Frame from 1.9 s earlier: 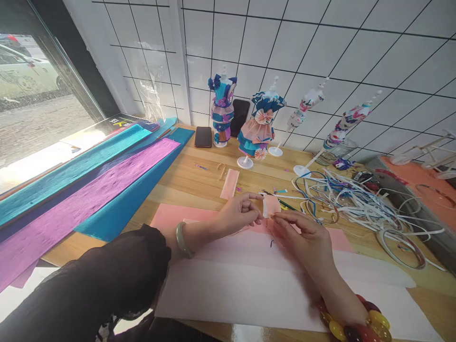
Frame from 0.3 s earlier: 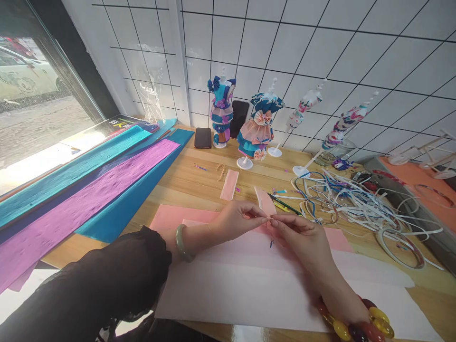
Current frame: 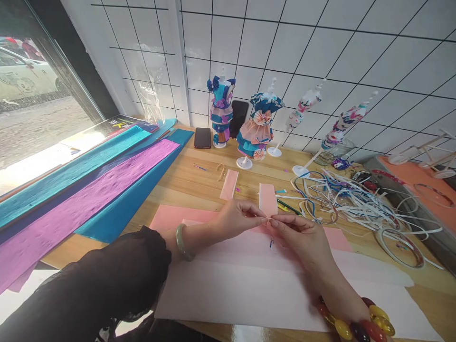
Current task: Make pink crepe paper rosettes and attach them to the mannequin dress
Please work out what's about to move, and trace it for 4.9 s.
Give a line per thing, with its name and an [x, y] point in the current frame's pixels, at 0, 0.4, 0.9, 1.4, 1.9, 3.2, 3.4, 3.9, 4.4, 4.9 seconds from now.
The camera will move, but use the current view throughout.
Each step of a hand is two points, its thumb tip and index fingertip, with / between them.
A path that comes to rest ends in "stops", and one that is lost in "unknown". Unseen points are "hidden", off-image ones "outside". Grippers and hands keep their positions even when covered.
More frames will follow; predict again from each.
small pink crepe paper strip: [268, 200] [270, 203] [267, 209] [263, 215] [265, 209] [264, 209] [265, 211] [264, 209] [263, 204] [267, 202]
left hand: [268, 220]/[267, 221] [268, 220]/[265, 221] [267, 221]/[269, 216] [266, 224]/[269, 211] [267, 221]/[267, 200] [263, 218]/[264, 219] [264, 222]/[266, 207] [264, 220]/[267, 223] stops

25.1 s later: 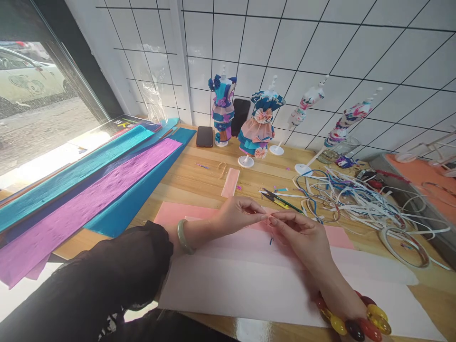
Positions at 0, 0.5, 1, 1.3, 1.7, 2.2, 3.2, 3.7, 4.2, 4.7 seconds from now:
left hand: [269, 217]/[266, 217] [268, 216]/[271, 214] [268, 217]/[271, 214] [268, 217]/[269, 214] [267, 216]/[269, 216] [267, 217]/[268, 218] [268, 217]/[267, 213] [268, 218]/[270, 205] [267, 219]/[268, 205] [267, 214]/[266, 205]
right hand: [272, 219]/[272, 217] [272, 220]/[271, 214] [273, 220]/[269, 215] [273, 221]/[269, 214] [274, 221]/[267, 216] [273, 221]/[269, 218] [272, 222]/[272, 219] [272, 220]/[273, 214] [269, 221]/[270, 208] [273, 219]/[274, 208]

